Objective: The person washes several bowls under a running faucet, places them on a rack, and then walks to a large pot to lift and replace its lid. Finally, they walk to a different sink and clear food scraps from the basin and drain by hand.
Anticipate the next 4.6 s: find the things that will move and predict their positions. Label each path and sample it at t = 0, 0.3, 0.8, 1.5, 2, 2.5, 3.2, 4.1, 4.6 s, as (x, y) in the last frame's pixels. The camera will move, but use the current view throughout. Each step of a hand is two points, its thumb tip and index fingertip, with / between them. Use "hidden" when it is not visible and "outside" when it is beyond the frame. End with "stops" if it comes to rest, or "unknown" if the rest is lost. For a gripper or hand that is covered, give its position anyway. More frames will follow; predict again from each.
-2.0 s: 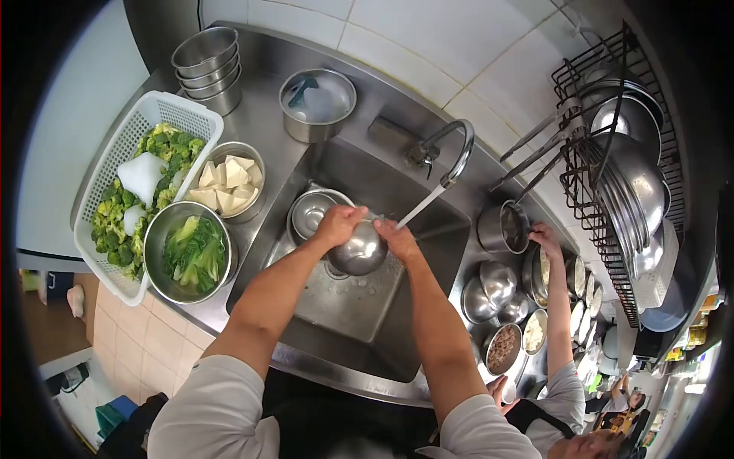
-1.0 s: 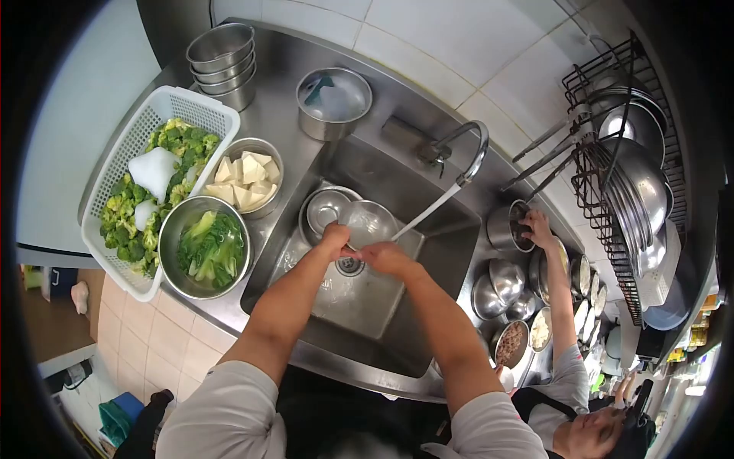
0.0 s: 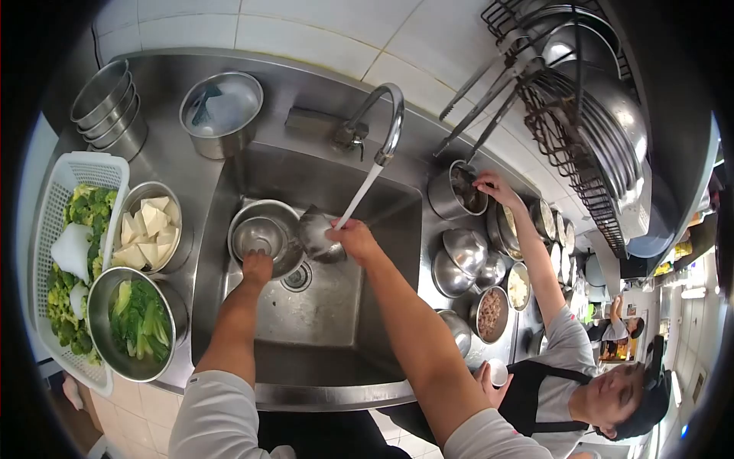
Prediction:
steel mixing bowl: (320, 234) (310, 231) (325, 208) (339, 262) (358, 277) (358, 278) (349, 249) (332, 249) (356, 279)
small steel bowl: (258, 238) (281, 258) (271, 267) (288, 260) (339, 211) (314, 238) (311, 244) (284, 253) (363, 214)
left hand: (266, 264)/(264, 262) (269, 250)/(269, 250) (269, 260)/(267, 257) (320, 206)/(316, 201) (359, 225)/(356, 222) (313, 270)/(312, 270) (310, 229)/(315, 218) (284, 236)/(287, 226) (354, 213)/(365, 209)
right hand: (326, 229)/(330, 223) (318, 224)/(321, 222) (339, 190)/(338, 191) (346, 247)/(349, 237) (364, 249)/(366, 239) (362, 264)/(364, 254) (351, 228)/(354, 220) (352, 226)/(349, 227) (371, 268)/(366, 265)

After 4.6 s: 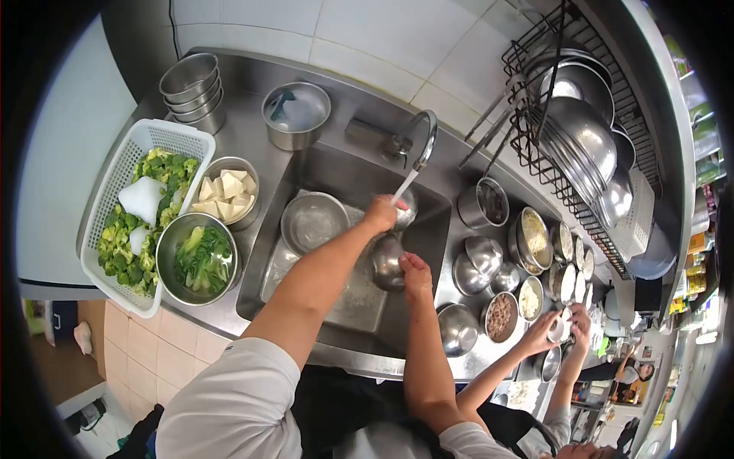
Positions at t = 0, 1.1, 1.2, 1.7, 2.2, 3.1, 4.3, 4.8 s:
steel mixing bowl: (388, 263) (446, 322) (463, 334) (441, 319) (449, 310) (612, 124) (584, 138) (584, 138)
steel mixing bowl: (456, 329) hidden hidden (464, 333) (487, 338) (654, 190) hidden hidden
pair of stacked steel bowls: (478, 264) (478, 264) (478, 264) (478, 264) (478, 264) (478, 264) (432, 283) (543, 286)
left hand: (393, 208)/(403, 207) (447, 281)/(447, 281) (465, 293)/(461, 295) (454, 311)/(436, 307) (426, 281)/(436, 294) (523, 238)/(552, 206) (426, 262)/(433, 267) (463, 290)/(475, 309)
right hand: (401, 256)/(398, 253) (489, 325)/(473, 321) (502, 340)/(485, 336) (460, 340)/(457, 339) (469, 337)/(496, 317) (625, 178)/(658, 163) (461, 287)/(471, 276) (570, 313)/(597, 300)

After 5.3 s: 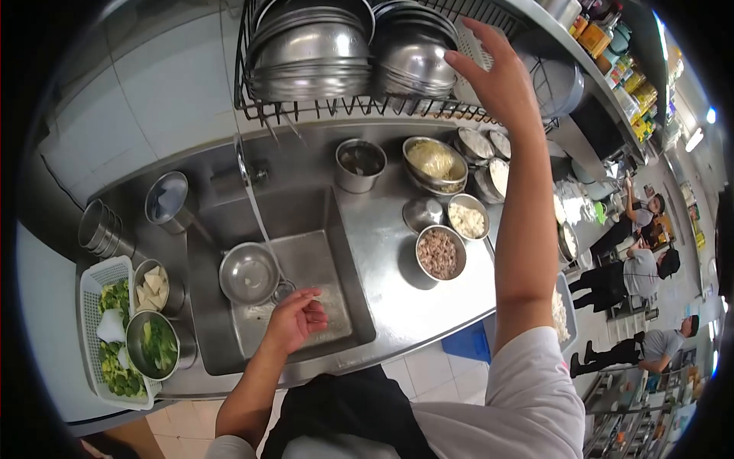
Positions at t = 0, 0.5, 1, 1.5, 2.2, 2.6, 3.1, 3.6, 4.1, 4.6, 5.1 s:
small steel bowl: (423, 213) (419, 213) (358, 260) (299, 246) (266, 250) (275, 248) (296, 297) (333, 241) (438, 19) (410, 65) (416, 62)
left hand: (306, 295)/(316, 290) (293, 322)/(296, 321) (345, 265)/(349, 267) (323, 251)/(322, 249) (259, 259)/(248, 255) (257, 260)/(254, 249) (277, 330)/(257, 305) (281, 336)/(265, 319) (288, 338)/(273, 323) (273, 353)/(264, 343) (249, 401)/(242, 394)
right hand: (445, 59)/(466, 25) (420, 199)/(433, 195) (358, 252)/(367, 234) (312, 259)/(318, 242) (269, 246)/(268, 244) (290, 252)/(294, 242) (319, 301)/(305, 281) (377, 241)/(355, 205) (474, 33)/(481, 4) (424, 27)/(441, 33) (285, 328)/(279, 313)

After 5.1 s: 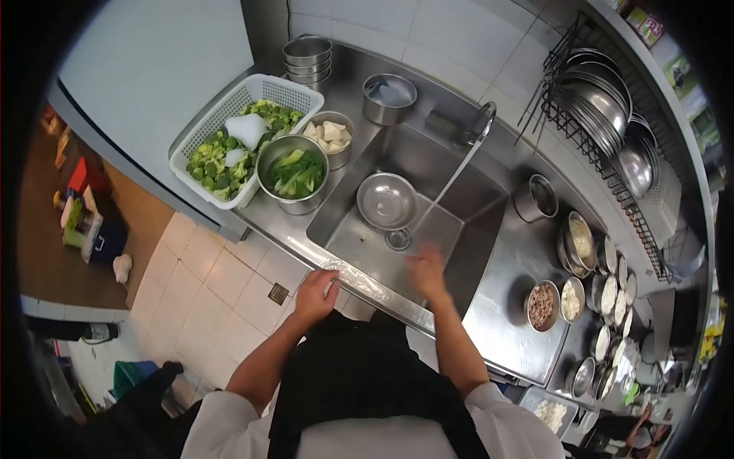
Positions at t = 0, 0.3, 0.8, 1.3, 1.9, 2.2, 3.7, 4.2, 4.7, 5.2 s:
left hand: (335, 281)/(335, 272) (309, 290)/(309, 288) (282, 306)/(281, 307) (290, 299)/(288, 300) (297, 300)/(295, 301) (298, 294)/(294, 289) unknown
right hand: (418, 256)/(421, 242) (401, 243)/(401, 238) (457, 156)/(451, 155) (419, 192)/(416, 194) (431, 201)/(428, 200) (464, 157)/(461, 159) unknown

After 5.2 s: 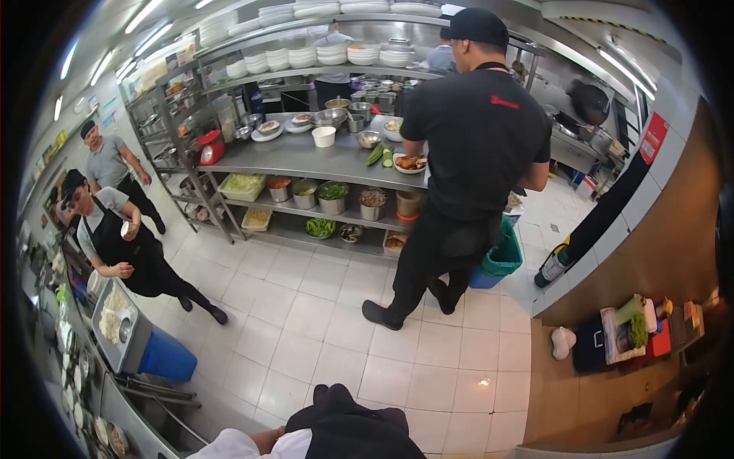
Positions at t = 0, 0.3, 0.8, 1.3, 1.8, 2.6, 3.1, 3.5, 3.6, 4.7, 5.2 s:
left hand: (295, 444)/(289, 442) (309, 437)/(303, 435) (349, 407)/(343, 408) (405, 335)/(402, 336) (433, 328)/(425, 328) (478, 293)/(473, 294) (509, 264)/(507, 264) (522, 254)/(520, 258) (525, 248)/(524, 252) (516, 210)/(513, 211) (529, 186)/(528, 188)
right hand: (403, 447)/(408, 444) (412, 440)/(416, 436) (435, 432)/(437, 428) (466, 432)/(466, 436) (512, 390)/(508, 394) (556, 295)/(554, 297) (560, 294)/(559, 297) (560, 218)/(559, 221) (561, 215)/(560, 219) (568, 217)/(569, 222) (578, 214)/(578, 219)

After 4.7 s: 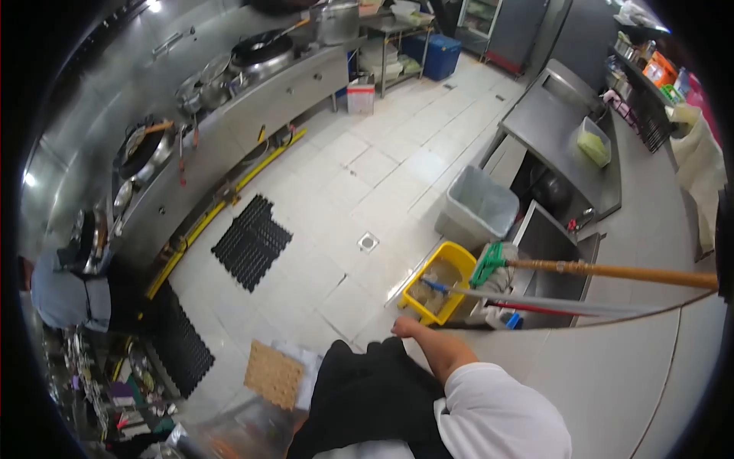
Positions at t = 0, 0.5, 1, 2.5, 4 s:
left hand: (311, 410)/(310, 411) (281, 317)/(284, 321) (317, 196)/(317, 198) (373, 114)/(370, 116) (396, 85)/(395, 86)
right hand: (392, 331)/(397, 329) (402, 277)/(407, 278) (411, 279)/(413, 279) (438, 171)/(437, 176) (446, 142)/(444, 145)

